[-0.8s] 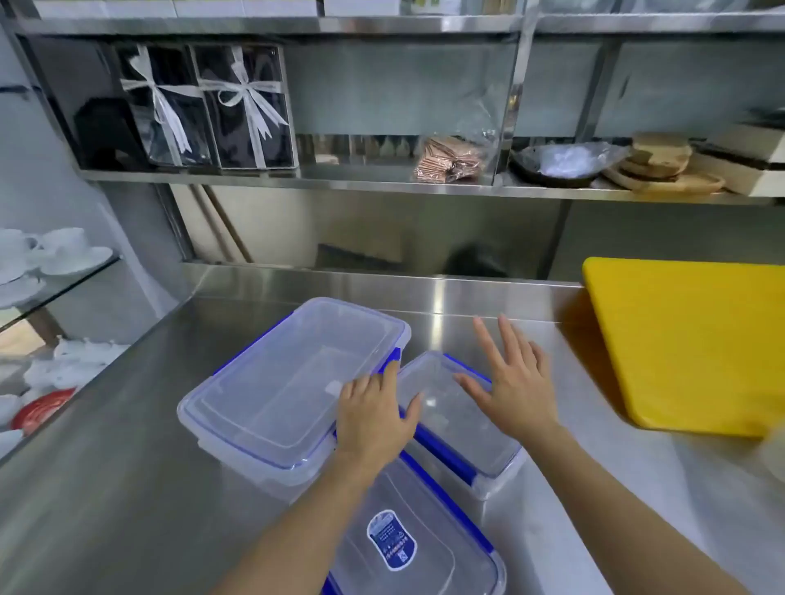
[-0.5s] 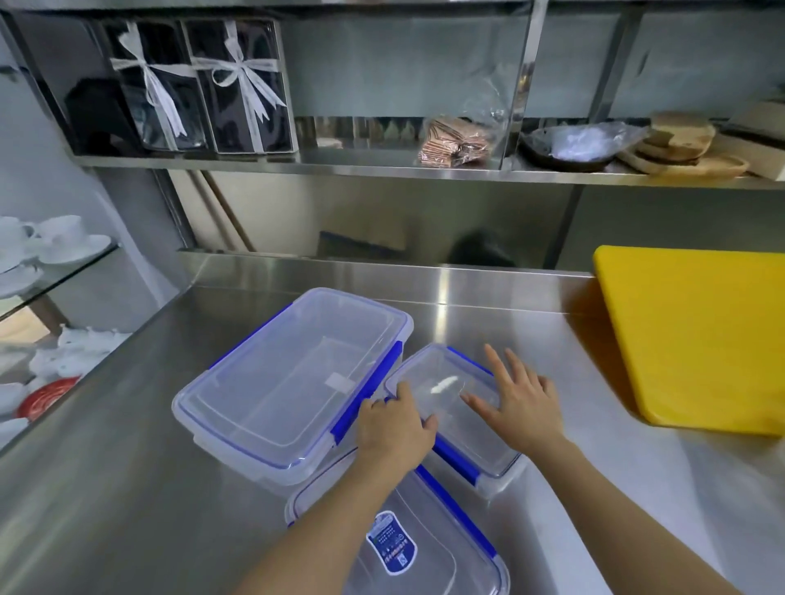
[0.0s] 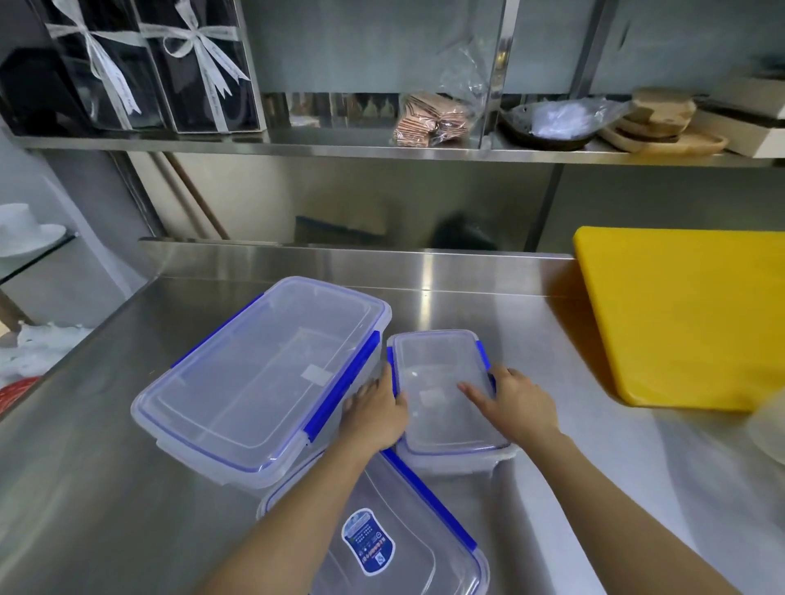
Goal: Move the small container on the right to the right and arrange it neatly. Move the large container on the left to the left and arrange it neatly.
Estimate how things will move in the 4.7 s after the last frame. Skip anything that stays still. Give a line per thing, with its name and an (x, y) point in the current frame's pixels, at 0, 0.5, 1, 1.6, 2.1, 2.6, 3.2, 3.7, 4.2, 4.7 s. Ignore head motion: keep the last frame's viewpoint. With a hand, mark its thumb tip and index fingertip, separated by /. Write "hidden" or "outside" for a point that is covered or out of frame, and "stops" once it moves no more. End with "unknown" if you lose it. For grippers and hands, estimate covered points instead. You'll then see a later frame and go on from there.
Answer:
small clear container with blue clips: (443, 395) (441, 391) (477, 366) (522, 311) (534, 307) stops
large clear container with blue clips: (266, 378) (266, 378) (266, 378) (266, 378) (266, 378) (266, 378) (277, 363) (267, 356) (237, 308) (231, 309)
left hand: (404, 389)/(392, 356) (441, 469)/(417, 369) (477, 426)/(465, 357) (508, 342)/(500, 331) (520, 371)/(521, 325) (310, 289)/(304, 297) (212, 356)/(180, 356) (235, 453)/(226, 352) (223, 374)/(207, 314) (213, 367)/(193, 313)
right hand: (460, 382)/(488, 375) (441, 454)/(441, 376) (477, 424)/(479, 363) (519, 347)/(536, 326) (542, 339)/(560, 312) (383, 337)/(405, 343) (312, 342)/(332, 337) (279, 436)/(310, 329) (257, 354)/(270, 304) (259, 360)/(280, 316)

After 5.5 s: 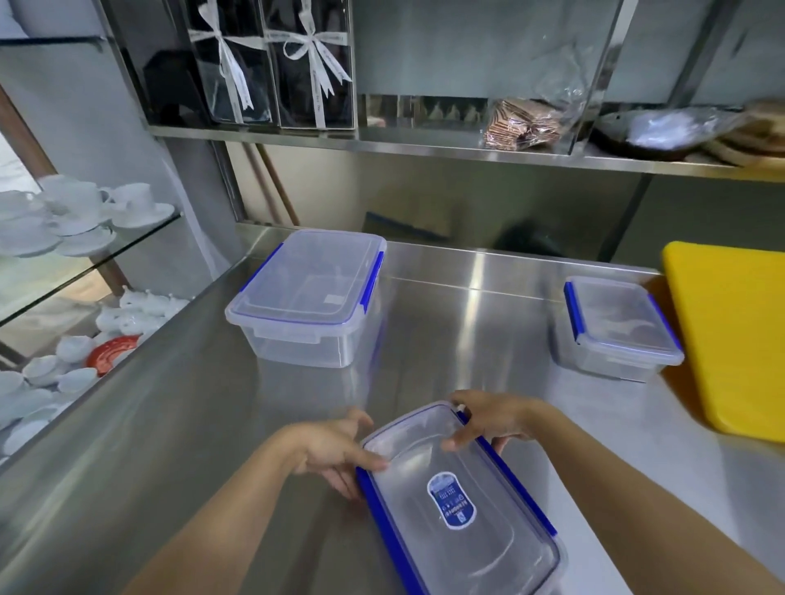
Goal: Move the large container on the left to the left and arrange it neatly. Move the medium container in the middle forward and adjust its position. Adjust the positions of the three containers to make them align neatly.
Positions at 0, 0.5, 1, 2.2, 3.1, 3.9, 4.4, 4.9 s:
medium clear container with blue label: (456, 503) (452, 440) (466, 401) (469, 289) (468, 288) (461, 293) stops
left hand: (388, 465)/(377, 430) (438, 505)/(409, 382) (444, 472)/(436, 368) (417, 281)/(406, 270) (347, 281)/(332, 265) (444, 303)/(426, 298) (558, 298)/(543, 275) (603, 334)/(576, 319)
right hand: (444, 448)/(438, 423) (458, 440)/(467, 363) (487, 454)/(472, 366) (461, 309)/(468, 297) (398, 287)/(406, 282) (470, 308)/(495, 303) (617, 317)/(662, 316) (633, 340)/(672, 349)

